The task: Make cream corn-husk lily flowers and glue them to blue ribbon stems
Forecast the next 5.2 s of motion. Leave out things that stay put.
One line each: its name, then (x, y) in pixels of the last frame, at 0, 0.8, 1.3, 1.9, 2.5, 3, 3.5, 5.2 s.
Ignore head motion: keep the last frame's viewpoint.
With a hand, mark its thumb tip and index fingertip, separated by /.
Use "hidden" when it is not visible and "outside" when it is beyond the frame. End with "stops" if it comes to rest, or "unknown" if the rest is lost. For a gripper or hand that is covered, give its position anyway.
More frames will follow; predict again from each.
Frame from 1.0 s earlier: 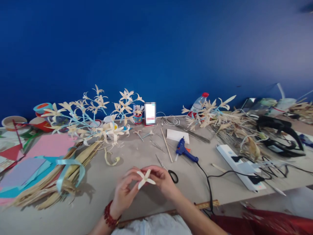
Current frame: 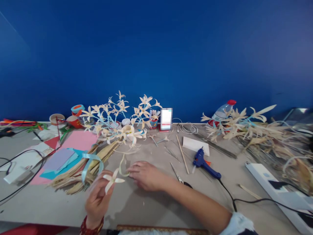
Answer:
small cream corn-husk lily flower: (119, 174) (142, 184) (146, 175) (144, 176) (144, 175) (140, 169) (141, 171) (147, 170)
right hand: (135, 181)/(129, 176) (148, 167)/(145, 164) (147, 158)/(145, 157) (147, 133)/(146, 130) (150, 135)/(149, 132) (145, 134)/(144, 131) (147, 134)/(145, 131) unknown

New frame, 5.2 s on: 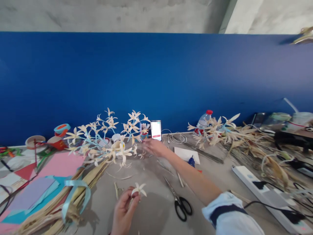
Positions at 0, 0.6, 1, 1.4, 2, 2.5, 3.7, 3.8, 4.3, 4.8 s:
small cream corn-husk lily flower: (139, 189) (138, 189) (138, 190) (138, 184) (148, 185) (151, 185) (147, 179) (148, 179) (150, 181) (152, 182)
left hand: (138, 197)/(138, 196) (137, 196)/(137, 197) (137, 197)/(137, 197) (139, 191)/(138, 190) (148, 191)/(148, 188) (150, 193)/(148, 189) (147, 187)/(146, 186) (148, 187)/(147, 186) (150, 189)/(149, 188) (150, 189)/(149, 189)

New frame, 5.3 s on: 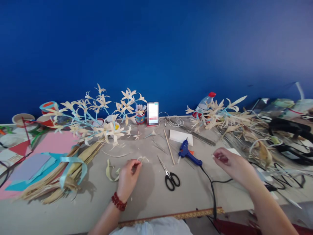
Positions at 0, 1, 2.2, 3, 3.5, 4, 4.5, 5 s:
small cream corn-husk lily flower: (143, 159) (140, 159) (136, 159) stops
short cream corn-husk petal piece: (215, 157) (159, 172) (146, 180) (142, 180) (144, 177) (142, 178) (140, 183) (141, 182)
left hand: (140, 164)/(141, 165) (138, 166)/(140, 162) (144, 176)/(144, 186) (138, 175)/(138, 185) (145, 179)/(144, 189) (144, 181)/(142, 188) (140, 174)/(140, 181) (141, 175)/(141, 183)
right hand: (214, 159)/(213, 158) (165, 169)/(166, 170) (149, 180)/(153, 183) (150, 173)/(151, 174) (146, 171)/(152, 177) (145, 175)/(149, 179) (146, 178)/(147, 179) (147, 177)/(146, 177)

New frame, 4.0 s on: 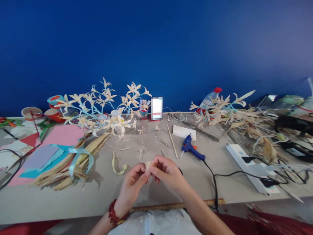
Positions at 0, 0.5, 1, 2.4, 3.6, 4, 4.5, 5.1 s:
black-handled scissors: (179, 171) (179, 171) (179, 171) (179, 171) (175, 177) (169, 178) stops
short cream corn-husk petal piece: (149, 167) (147, 171) (148, 171) (160, 166) (156, 156) (159, 160) (160, 162) (159, 163)
left hand: (149, 171)/(148, 178) (146, 165)/(146, 171) (146, 166)/(147, 173) (159, 171)/(158, 176) (156, 165)/(157, 170) (160, 168)/(160, 174) stops
right hand: (150, 165)/(154, 170) (151, 168)/(153, 169) (152, 168)/(151, 168) (162, 160)/(166, 165) (173, 181)/(172, 181) (168, 185)/(167, 184) (166, 184)/(169, 186) (164, 180)/(171, 186)

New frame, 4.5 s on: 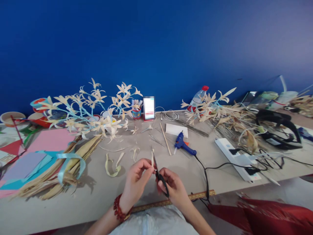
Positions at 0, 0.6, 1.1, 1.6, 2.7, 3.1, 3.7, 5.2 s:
black-handled scissors: (158, 175) (160, 175) (169, 166) (160, 158) (157, 176) (158, 176) (163, 175) (158, 176)
short cream corn-husk petal piece: (153, 160) (152, 161) (152, 161) (149, 174) (150, 159) (153, 158) (152, 156) (150, 163)
left hand: (153, 167)/(153, 173) (152, 167)/(153, 173) (151, 167)/(153, 172) (147, 175)/(145, 182) (148, 162)/(150, 167) (151, 163)/(152, 168) (153, 163)/(154, 169) (150, 161)/(150, 166)
right hand: (159, 181)/(162, 182) (157, 178)/(164, 183) (163, 173)/(164, 168) (152, 171)/(159, 163) (157, 188)/(160, 184) (156, 185)/(161, 183) (159, 181)/(168, 184) (151, 186)/(161, 182)

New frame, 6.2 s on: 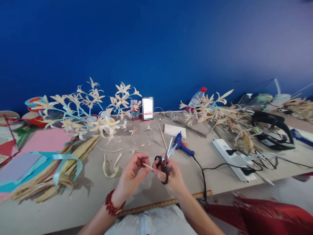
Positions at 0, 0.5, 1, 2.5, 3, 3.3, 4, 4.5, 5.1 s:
black-handled scissors: (165, 163) (155, 172) (155, 179) (162, 162) (163, 171) (161, 168) (165, 166) stops
short cream corn-husk petal piece: (148, 166) (143, 163) (146, 163) (149, 172) (143, 167) (144, 168) (142, 180) (145, 169) (141, 167)
left hand: (149, 166)/(149, 161) (146, 165)/(147, 171) (148, 167)/(145, 172) (148, 170)/(145, 176) (144, 168)/(141, 173) (144, 167)/(142, 174) (144, 174)/(145, 181) (141, 169)/(142, 175) (133, 167)/(135, 168)
right hand: (152, 170)/(158, 162) (151, 182)/(157, 177) (153, 191)/(159, 185) (151, 171)/(156, 162) (168, 177)/(168, 170) (167, 175)/(168, 167) (149, 176)/(147, 179) (144, 171)/(146, 172) (146, 169)/(147, 172)

